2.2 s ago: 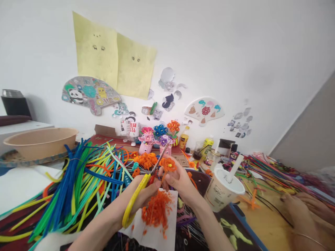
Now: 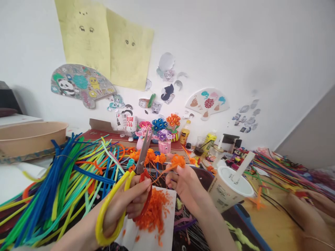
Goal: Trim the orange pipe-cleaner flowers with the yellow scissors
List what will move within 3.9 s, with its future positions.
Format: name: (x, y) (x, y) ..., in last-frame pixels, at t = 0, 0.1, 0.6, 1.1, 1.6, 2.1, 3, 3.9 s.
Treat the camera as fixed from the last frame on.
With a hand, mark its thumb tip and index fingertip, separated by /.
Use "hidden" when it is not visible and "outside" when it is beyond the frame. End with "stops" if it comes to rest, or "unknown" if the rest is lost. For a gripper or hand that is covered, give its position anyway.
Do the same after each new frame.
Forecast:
yellow and red handled scissors: (138, 174) (138, 174) (137, 174) (146, 181) (153, 187) stops
orange pipe-cleaner flower: (177, 162) (184, 167) (188, 170) (210, 161) (216, 159) stops
left hand: (156, 180)/(140, 196) (156, 180)/(140, 196) (156, 179)/(139, 196) (156, 197)/(146, 188) (163, 195)/(148, 200) (158, 194)/(147, 199) (157, 197)/(151, 201) (155, 195)/(147, 202)
right hand: (176, 168)/(173, 168) (174, 172)/(174, 169) (171, 173)/(171, 172) (190, 160)/(191, 163) (197, 158)/(196, 159) stops

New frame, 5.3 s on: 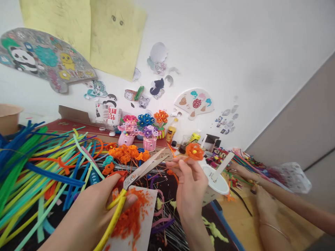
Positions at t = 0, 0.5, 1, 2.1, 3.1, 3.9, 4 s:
yellow and red handled scissors: (128, 183) (134, 191) (133, 189) (133, 190) (108, 185) (108, 174) (117, 177)
orange pipe-cleaner flower: (194, 151) (192, 151) (188, 151) (186, 149) (174, 162) (174, 157) (175, 156)
left hand: (134, 191)/(122, 198) (135, 198)/(123, 204) (122, 200)/(121, 202) (117, 201)/(121, 204) (131, 179)/(122, 197) (120, 176)/(115, 185) (123, 185)/(112, 190)
right hand: (180, 160)/(180, 162) (181, 159)/(182, 163) (179, 160)/(180, 161) (179, 159)/(180, 161) (159, 166)/(159, 171) (168, 161)/(167, 167) (171, 159)/(169, 164)

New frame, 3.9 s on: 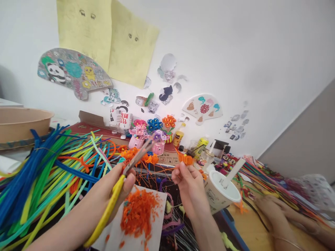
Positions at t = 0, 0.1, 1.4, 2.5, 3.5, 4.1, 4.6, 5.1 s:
yellow and red handled scissors: (126, 172) (133, 176) (143, 190) (141, 190) (142, 188) hidden hidden (141, 185)
left hand: (136, 175)/(131, 183) (138, 183)/(128, 187) (144, 195)/(134, 204) (136, 197)/(132, 203) (141, 196)/(132, 202) unknown
right hand: (180, 163)/(178, 169) (183, 162)/(180, 166) (188, 163)/(184, 165) (188, 162)/(185, 165) (190, 161)/(188, 163) stops

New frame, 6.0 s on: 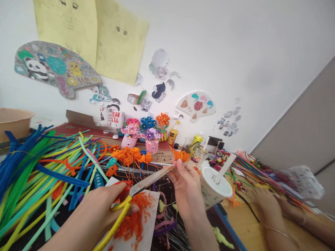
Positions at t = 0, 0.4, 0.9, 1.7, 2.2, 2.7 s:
yellow and red handled scissors: (133, 191) (133, 191) (133, 192) (132, 186) (129, 182) (114, 182)
orange pipe-cleaner flower: (182, 156) (181, 156) (182, 156) (180, 157) (168, 159) (149, 159)
left hand: (135, 204)/(123, 207) (134, 202)/(124, 207) (133, 201)/(122, 209) (131, 192)/(124, 199) (143, 196)/(130, 205) (131, 185)/(120, 202)
right hand: (178, 160)/(179, 164) (178, 160)/(179, 168) (178, 160)/(178, 165) (177, 160)/(177, 165) (165, 165)/(164, 168) (148, 170)/(147, 186)

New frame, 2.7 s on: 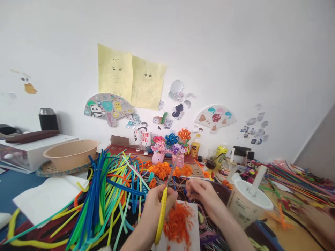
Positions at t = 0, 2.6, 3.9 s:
yellow and red handled scissors: (166, 188) (168, 187) (168, 199)
left hand: (180, 191)/(174, 203) (184, 193)/(174, 199) (184, 206)/(172, 212)
right hand: (189, 179)/(189, 194) (203, 213)/(194, 198) (196, 187)/(195, 178)

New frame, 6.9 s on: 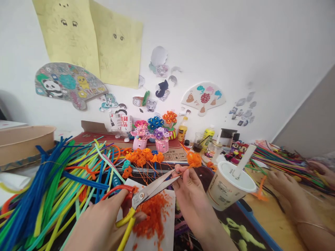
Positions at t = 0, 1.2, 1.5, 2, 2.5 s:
yellow and red handled scissors: (137, 200) (139, 204) (139, 203) (133, 195) (135, 199)
left hand: (135, 209)/(132, 207) (132, 214)/(132, 215) (136, 215)/(131, 219) (130, 207)/(126, 197) (128, 212)/(126, 212)
right hand: (187, 170)/(187, 172) (190, 170)/(189, 171) (190, 169)/(188, 171) (187, 164)/(184, 168) (192, 165)/(190, 168)

